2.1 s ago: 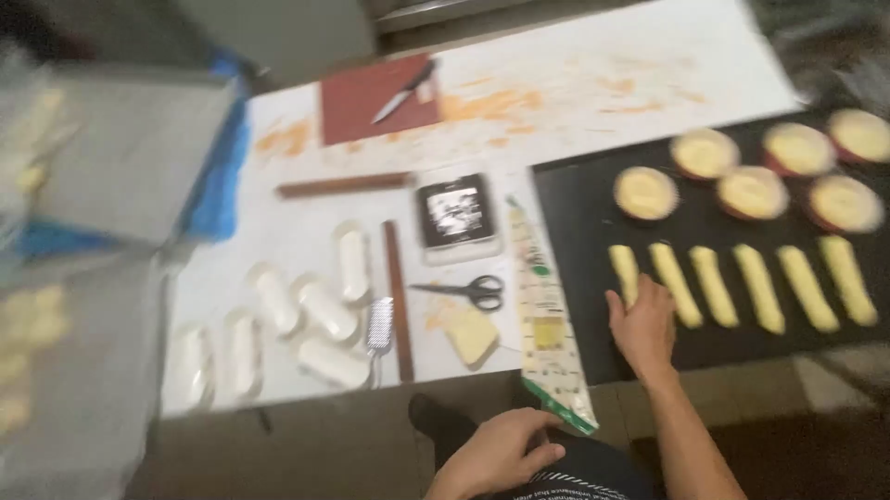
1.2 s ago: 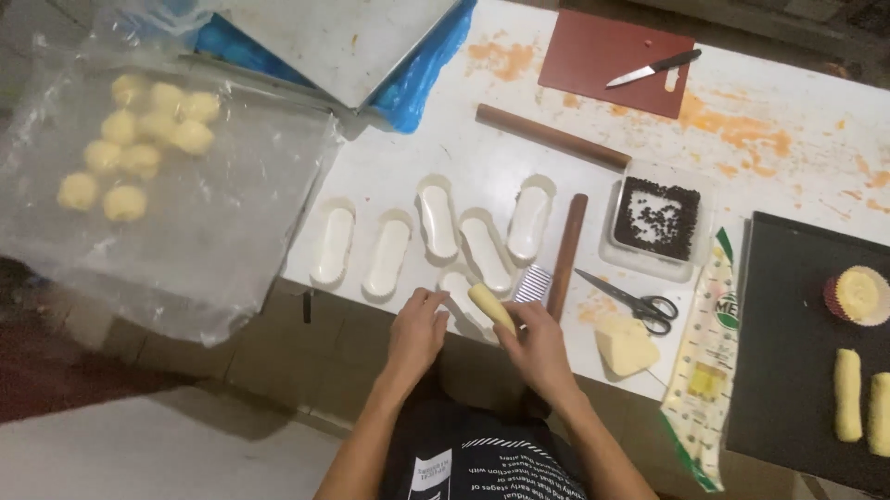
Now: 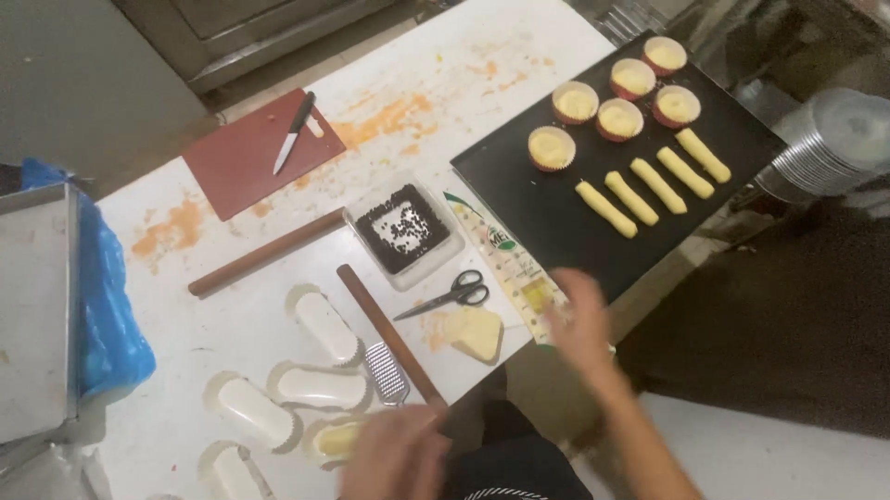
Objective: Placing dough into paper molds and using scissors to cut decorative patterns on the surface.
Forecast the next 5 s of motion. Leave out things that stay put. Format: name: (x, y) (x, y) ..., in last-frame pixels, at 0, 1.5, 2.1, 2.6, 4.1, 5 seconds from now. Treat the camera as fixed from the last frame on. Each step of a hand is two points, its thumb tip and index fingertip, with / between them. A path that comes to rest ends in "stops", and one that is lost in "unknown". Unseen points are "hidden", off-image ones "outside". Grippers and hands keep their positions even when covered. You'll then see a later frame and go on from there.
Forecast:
rolled dough log: (606, 208) (458, 380) (409, 389) (311, 321) (298, 282) (298, 282)
rolled dough log: (631, 197) (631, 197) (631, 197) (631, 197) (624, 197) (300, 369)
white oblong paper mold: (324, 324) (325, 336) (303, 339) (312, 324) (298, 283) (298, 283)
white oblong paper mold: (320, 386) (320, 386) (320, 386) (320, 386) (320, 386) (302, 371)
white oblong paper mold: (236, 474) (236, 474) (236, 474) (236, 474) (236, 474) (241, 499)
left hand: (436, 440)/(437, 411) (309, 328)/(321, 327) (220, 350)/(217, 344) outside (231, 435)/(216, 421) (203, 476)/(197, 466)
right hand: (549, 301)/(555, 273) (456, 383)/(459, 372) (397, 408)/(414, 383) (310, 341)/(324, 327) (616, 209)/(632, 211) (318, 365)/(303, 341)

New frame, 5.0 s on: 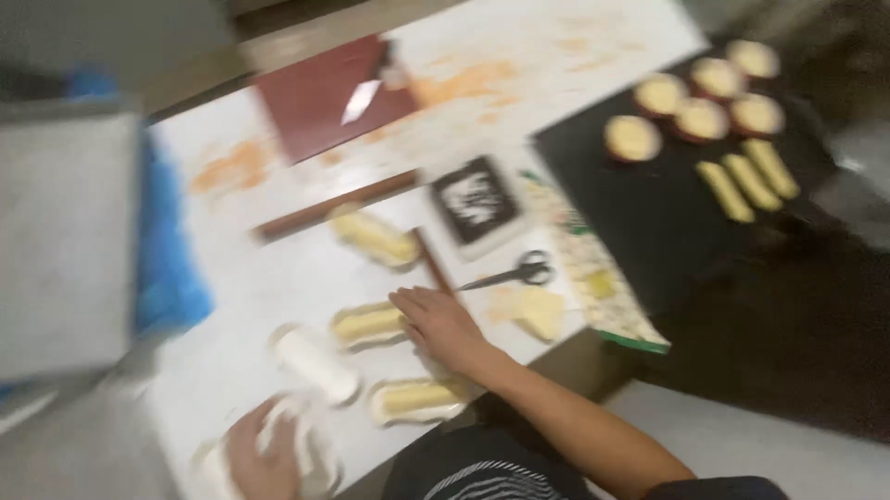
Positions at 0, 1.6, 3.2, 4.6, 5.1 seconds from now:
rolled dough log: (726, 192) (266, 371) (288, 365) stops
rolled dough log: (751, 182) hidden (656, 219) (307, 431) (307, 431)
white oblong paper mold: (316, 362) (273, 371) (287, 367) stops
left hand: (284, 416)/(276, 405) (231, 374)/(235, 366) (284, 454)/(274, 448) unknown
right hand: (405, 324)/(392, 298) (299, 376)/(292, 364) (620, 231)/(625, 231) (716, 220)/(748, 203) (745, 178)/(771, 170)

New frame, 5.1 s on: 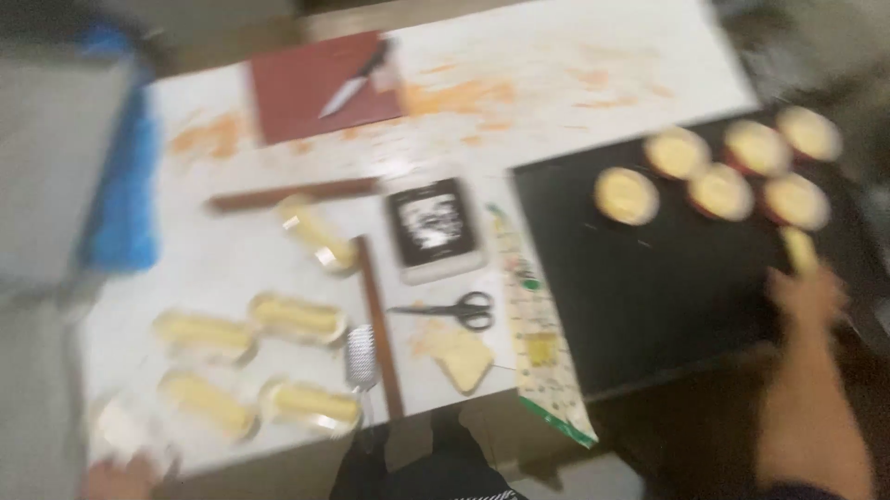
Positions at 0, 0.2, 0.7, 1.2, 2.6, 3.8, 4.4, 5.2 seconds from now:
rolled dough log: (311, 404) (311, 404) (311, 404) (311, 404) (311, 404) (311, 404) (311, 404) (298, 382)
rolled dough log: (800, 253) (687, 290) (275, 427) (118, 438) (162, 425) stops
white oblong paper mold: (311, 407) (311, 407) (311, 407) (311, 407) (311, 407) (311, 407) (311, 407) (297, 386)
white oblong paper mold: hidden (154, 442) (139, 433) (137, 433) (162, 426) stops
black scissors: (452, 310) (452, 310) (452, 310) (452, 310) (452, 310) (452, 310) (450, 317) (377, 352)
small metal grater: (360, 356) (360, 356) (360, 356) (360, 356) (363, 369) (362, 362) (362, 362) (369, 336)
wooden rolling pin: (378, 326) (378, 326) (378, 326) (378, 326) (378, 326) (378, 326) (378, 326) (368, 305)

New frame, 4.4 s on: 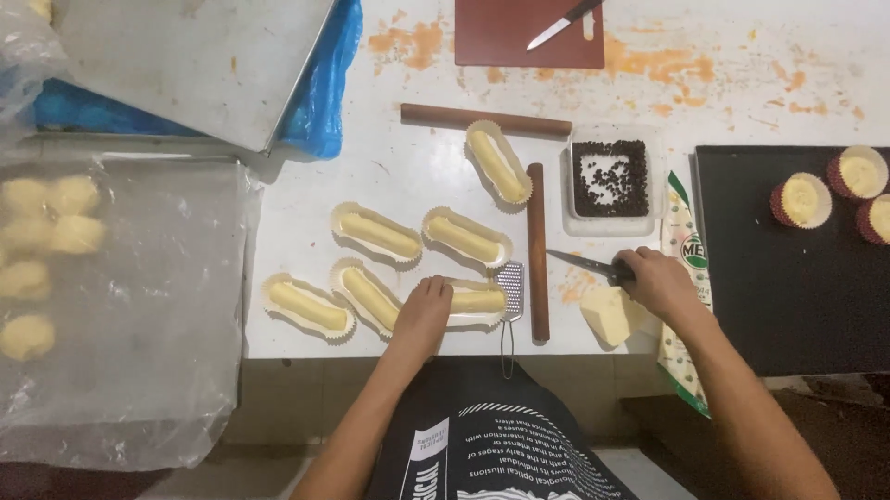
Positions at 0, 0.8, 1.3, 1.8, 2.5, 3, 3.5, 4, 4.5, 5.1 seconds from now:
rolled dough log: (470, 300) (469, 292) (485, 290) (480, 284) (478, 287) (491, 287) (492, 284) (483, 288) stops
white oblong paper mold: (470, 304) (467, 296) (485, 293) (479, 288) (478, 289) (491, 289) (493, 287) (484, 289) stops
black scissors: (606, 269) (554, 282) (550, 307) (500, 290) (491, 293) (534, 302) (526, 290) (506, 289) stops
small metal grater: (510, 290) (540, 266) (546, 249) stops
wooden rolling pin: (537, 253) (552, 236) (559, 216) stops
left hand: (437, 315)/(446, 295) (434, 313)/(441, 288) (445, 295)/(449, 283) (455, 295)/(455, 280) (457, 294)/(459, 282) (466, 285)/(460, 276) (465, 266)/(462, 267) (463, 291)/(467, 285) (470, 295)/(461, 281) (468, 291)/(469, 289)
right hand: (625, 285)/(619, 258) (534, 310)/(549, 291) (573, 339)/(564, 305) (532, 297)/(529, 297) (521, 298)/(526, 300) (563, 332)/(557, 306) (556, 309)/(553, 294) (536, 293)/(537, 292) stops

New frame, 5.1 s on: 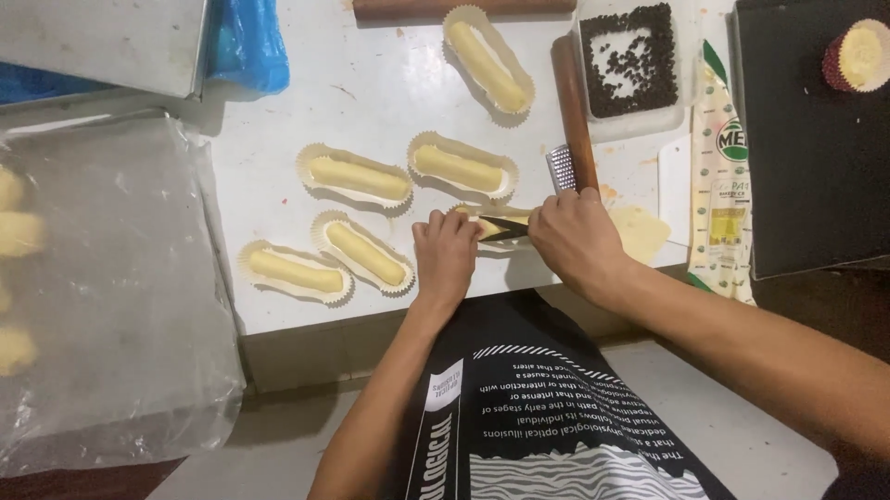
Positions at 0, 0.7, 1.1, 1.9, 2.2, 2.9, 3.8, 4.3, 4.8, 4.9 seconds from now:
rolled dough log: (495, 226) (507, 223) (498, 223) (503, 221) (505, 222) (514, 222) (504, 224) (511, 221) (519, 223) (520, 223)
white oblong paper mold: (496, 229) (508, 226) (499, 226) (503, 225) (504, 226) (514, 226) (503, 229) (511, 229) stops
black scissors: (521, 229) (540, 227) (531, 228) (538, 227) (537, 229) (552, 231) (562, 236) (551, 230) (573, 235) (571, 232)
left hand: (475, 234)/(477, 231) (480, 206)/(477, 204) (489, 226)/(491, 225) (488, 233)/(493, 226) (493, 230)/(496, 220) (503, 218)/(500, 218) (496, 236)/(493, 230) (510, 232)/(516, 220) (510, 212)/(510, 212) (513, 212)/(510, 215)
right hand: (562, 227)/(561, 229) (580, 235)/(578, 227) (576, 226)/(574, 230) (584, 233)/(576, 228) (582, 232)/(578, 233) (601, 239)/(593, 234) (610, 246)/(602, 239) (598, 235)/(595, 242) (620, 244)/(612, 235) (620, 244)/(612, 235)

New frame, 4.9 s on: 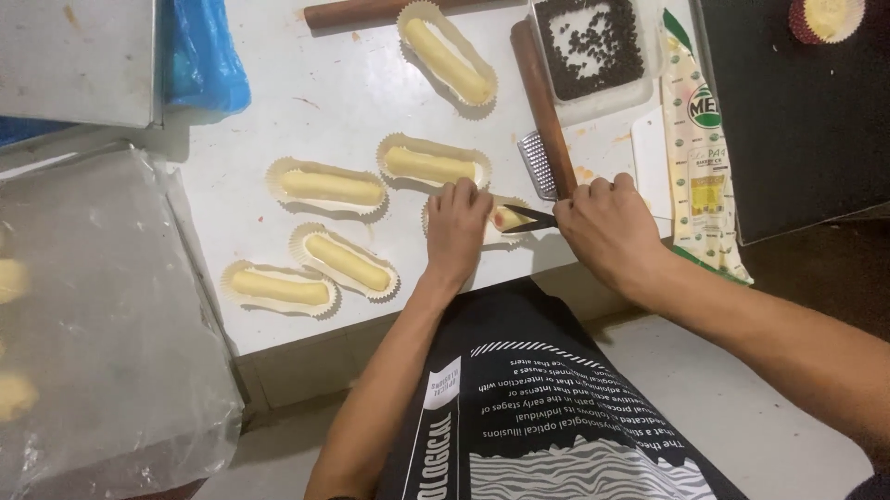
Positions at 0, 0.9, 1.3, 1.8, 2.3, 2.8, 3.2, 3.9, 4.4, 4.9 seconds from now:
rolled dough log: (498, 217) (490, 223) (466, 212) (475, 219) (479, 220) (476, 220) (470, 215) (475, 215) stops
white oblong paper mold: (495, 222) (490, 228) (469, 222) (475, 223) (478, 224) (475, 225) (472, 222) (475, 221) stops
black scissors: (548, 221) (551, 228) (540, 229) (557, 228) (564, 226) (557, 226) (551, 223) (625, 201) (640, 165) (634, 153)
left hand: (490, 207)/(487, 210) (488, 231)/(487, 227) (505, 230)/(506, 216) (500, 213)/(510, 200) (496, 214)/(496, 217) (504, 221)/(503, 212) (512, 226)/(513, 224) (489, 230)/(500, 225) (507, 223)/(494, 212) (506, 225)/(499, 224)
right hand: (598, 228)/(589, 219) (592, 227)/(593, 229) (584, 230)/(591, 237) (594, 230)/(601, 232) (607, 229)/(607, 226) (602, 225)/(600, 225) (595, 221)/(600, 230) (644, 246)/(641, 171) (650, 200)/(666, 174) (550, 218)/(558, 211)

